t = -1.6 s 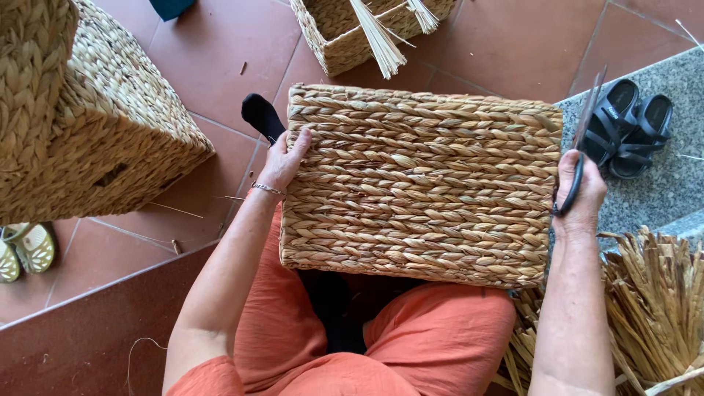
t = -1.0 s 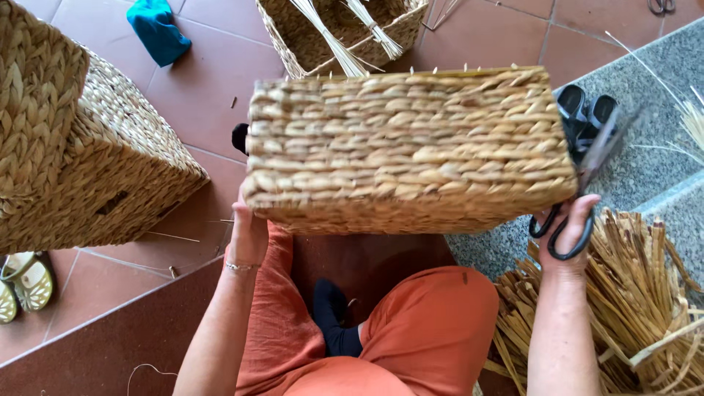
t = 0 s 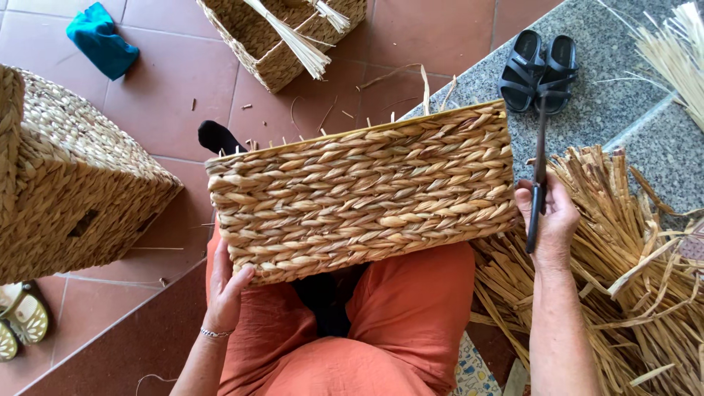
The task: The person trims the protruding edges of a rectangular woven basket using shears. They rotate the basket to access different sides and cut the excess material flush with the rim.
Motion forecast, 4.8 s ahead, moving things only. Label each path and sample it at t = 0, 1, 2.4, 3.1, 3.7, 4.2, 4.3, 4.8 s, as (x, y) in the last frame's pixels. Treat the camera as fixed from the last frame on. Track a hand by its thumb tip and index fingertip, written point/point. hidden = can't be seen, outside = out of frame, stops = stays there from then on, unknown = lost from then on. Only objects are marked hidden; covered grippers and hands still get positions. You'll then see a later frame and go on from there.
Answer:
rectangular woven basket with yellow rim: (361, 192) (354, 212) (390, 181) (359, 188) (353, 189) (373, 283) (353, 284) (328, 341)
large black-handled shears: (539, 178) (516, 195) (531, 176) (525, 195) (525, 237) (568, 253) (538, 257) (518, 363)
left hand: (249, 268)/(233, 229) (243, 262)/(230, 234) (210, 254)/(177, 219) (445, 198)/(421, 161) (426, 191)/(414, 188) (199, 231)/(225, 245) (175, 238)/(206, 252) (153, 285)/(197, 290)
right hand: (520, 190)/(536, 173) (498, 213)/(517, 187) (518, 190)/(527, 180) (507, 211)/(526, 197) (515, 261)/(516, 225) (568, 258)/(548, 233) (545, 279)/(516, 245) outside/(502, 336)

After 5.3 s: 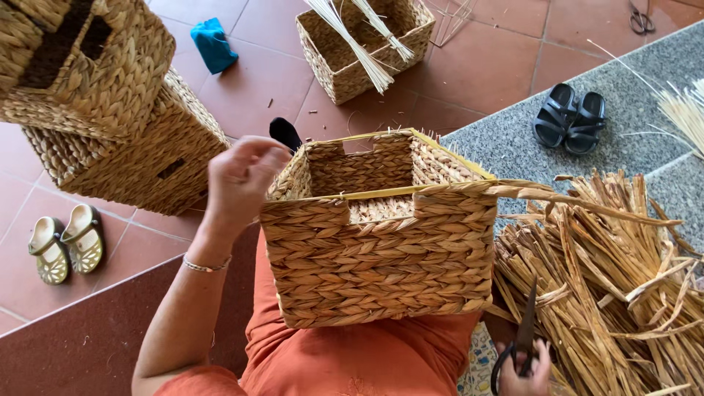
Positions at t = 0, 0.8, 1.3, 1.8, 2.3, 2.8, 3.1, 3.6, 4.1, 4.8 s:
rectangular woven basket with yellow rim: (377, 231) (380, 219) (380, 206) (375, 213) (391, 227) (397, 220) (399, 216) (405, 219) (397, 222) (401, 210)
large black-handled shears: (525, 339) (512, 324) (500, 310) (500, 310) hidden hidden hidden hidden hidden hidden
left hand: (280, 154)/(284, 154) (343, 255)/(357, 215) (340, 257)/(348, 223) (350, 247)/(356, 223) (456, 193)/(486, 163) (456, 195)/(483, 171) (454, 209)/(471, 181) (449, 187)/(458, 177) (468, 185)/(469, 180) (349, 170)/(350, 158)
right hand: (501, 345)/(535, 335) (422, 294)/(424, 282) (381, 244)/(366, 224) (394, 252)/(389, 232) (484, 205)/(493, 180) (485, 202)/(489, 186) (488, 207)/(485, 189) (485, 209)/(479, 191) (488, 204)/(500, 183) (504, 190)/(509, 186)

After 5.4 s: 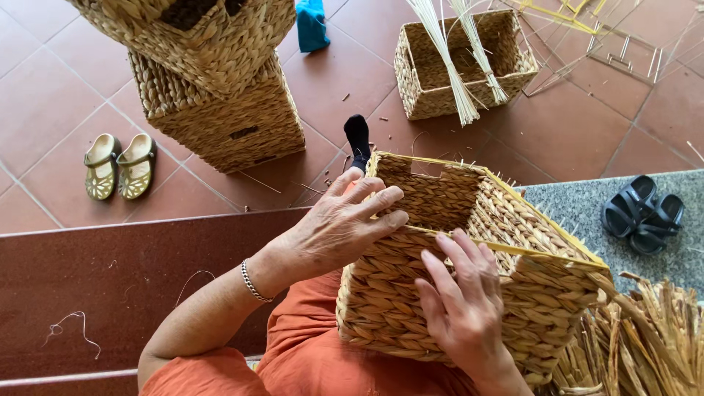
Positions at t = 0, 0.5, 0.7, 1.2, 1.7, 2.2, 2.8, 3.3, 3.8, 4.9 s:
rectangular woven basket with yellow rim: (462, 262) (452, 249) (456, 253) (463, 258) (468, 252) (472, 247) (478, 252) (463, 266) (441, 256) (398, 229)
left hand: (379, 234)/(406, 216) (368, 267)/(384, 232) (372, 268)/(385, 234) (377, 265)/(379, 228) (377, 265)/(376, 232) (379, 271)/(375, 237) (374, 281)/(357, 234) (368, 283)/(341, 228) (352, 221)/(342, 185) (288, 148)/(297, 150)
right hand: (424, 280)/(432, 256) (410, 259)/(398, 238) (415, 263)/(403, 242) (462, 267)/(471, 256) (452, 269)/(449, 256) (455, 274)/(445, 261) (456, 281)/(451, 266) (568, 344)/(590, 339) (519, 336)/(562, 288) (537, 246)/(530, 248)

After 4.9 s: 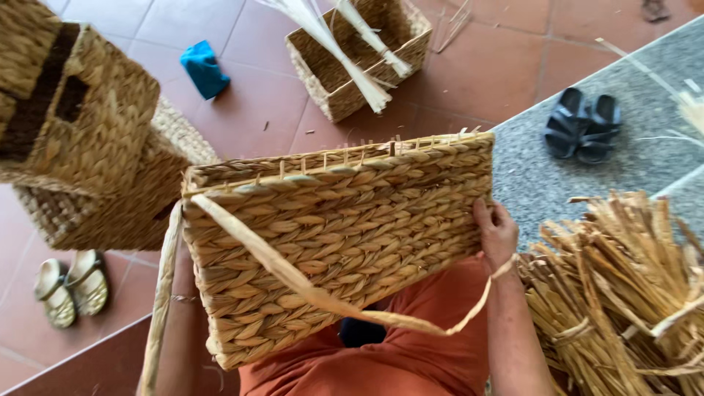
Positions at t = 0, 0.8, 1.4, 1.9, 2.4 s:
rectangular woven basket with yellow rim: (336, 242) (388, 187) (389, 182) (399, 182) (398, 186)
left hand: (193, 212)/(209, 205) (242, 190)/(242, 179) (291, 212)/(279, 195) (295, 197)/(271, 175) (302, 194)/(272, 169)
right hand: (476, 203)/(476, 204) (497, 194)/(514, 185) (506, 202)/(509, 193) (513, 203)/(515, 194) (518, 212)/(513, 212)

